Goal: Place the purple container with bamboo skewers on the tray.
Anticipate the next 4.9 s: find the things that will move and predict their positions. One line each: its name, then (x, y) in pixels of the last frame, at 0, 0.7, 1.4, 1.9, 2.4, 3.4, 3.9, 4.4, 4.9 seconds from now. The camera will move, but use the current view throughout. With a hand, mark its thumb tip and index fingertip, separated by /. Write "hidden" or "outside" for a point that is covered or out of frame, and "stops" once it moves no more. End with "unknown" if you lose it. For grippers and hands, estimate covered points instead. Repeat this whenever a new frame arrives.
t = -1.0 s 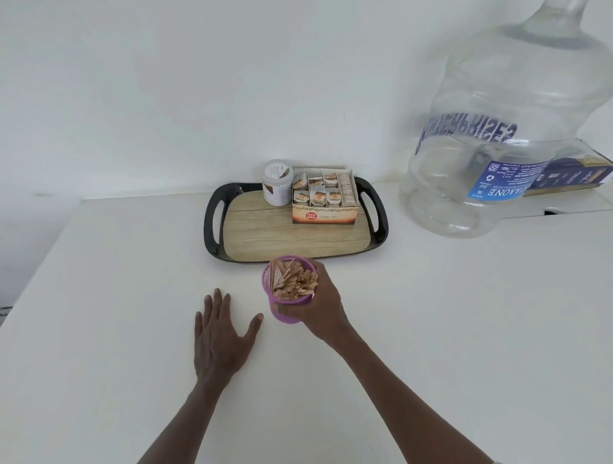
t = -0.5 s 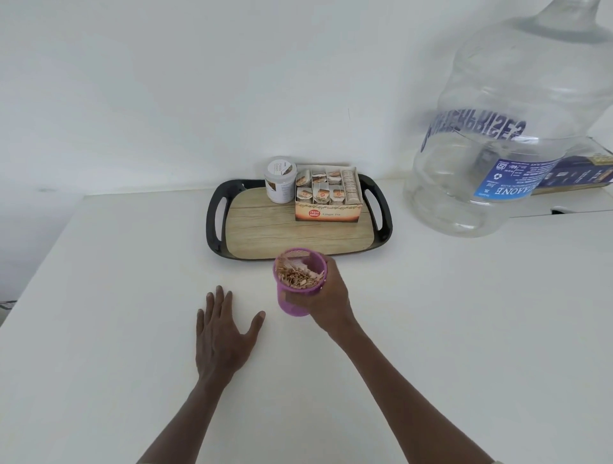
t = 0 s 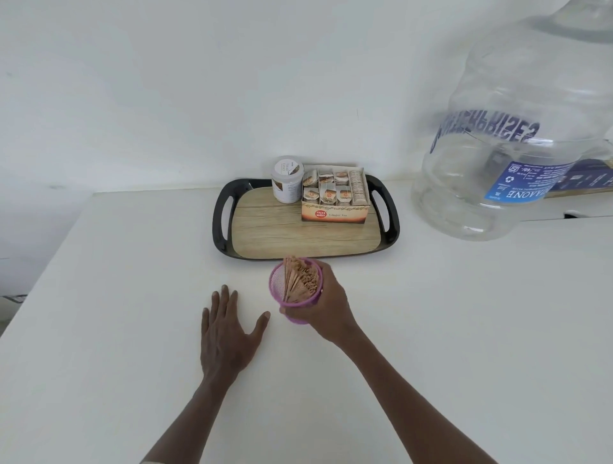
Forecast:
purple container with bamboo skewers: (296, 288) (289, 288) (278, 301) (281, 299) (286, 299) (289, 297) (291, 300) (292, 303) (278, 264)
left hand: (264, 314)/(232, 292) (264, 314)/(231, 291) (261, 319)/(232, 291) (263, 318)/(231, 292) (261, 317)/(232, 292) (260, 315)/(232, 292) (252, 313)/(265, 275) (278, 325)/(276, 289) (267, 288)/(261, 255)
right hand: (281, 309)/(306, 265) (275, 311)/(302, 265) (264, 325)/(289, 277) (267, 323)/(291, 276) (274, 318)/(294, 274) (277, 324)/(297, 276) (280, 337)/(308, 283) (295, 326)/(311, 291) (276, 288)/(296, 250)

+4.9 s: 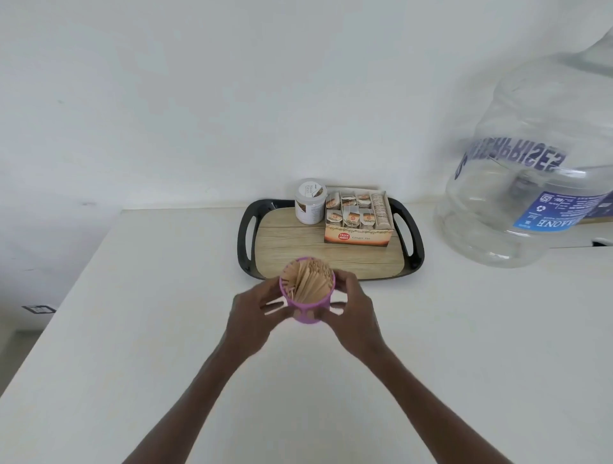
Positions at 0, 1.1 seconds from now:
purple container with bamboo skewers: (307, 289) (275, 211)
left hand: (296, 313)/(290, 279) (273, 223)/(266, 208)
right hand: (306, 314)/(326, 275) (280, 218)/(283, 202)

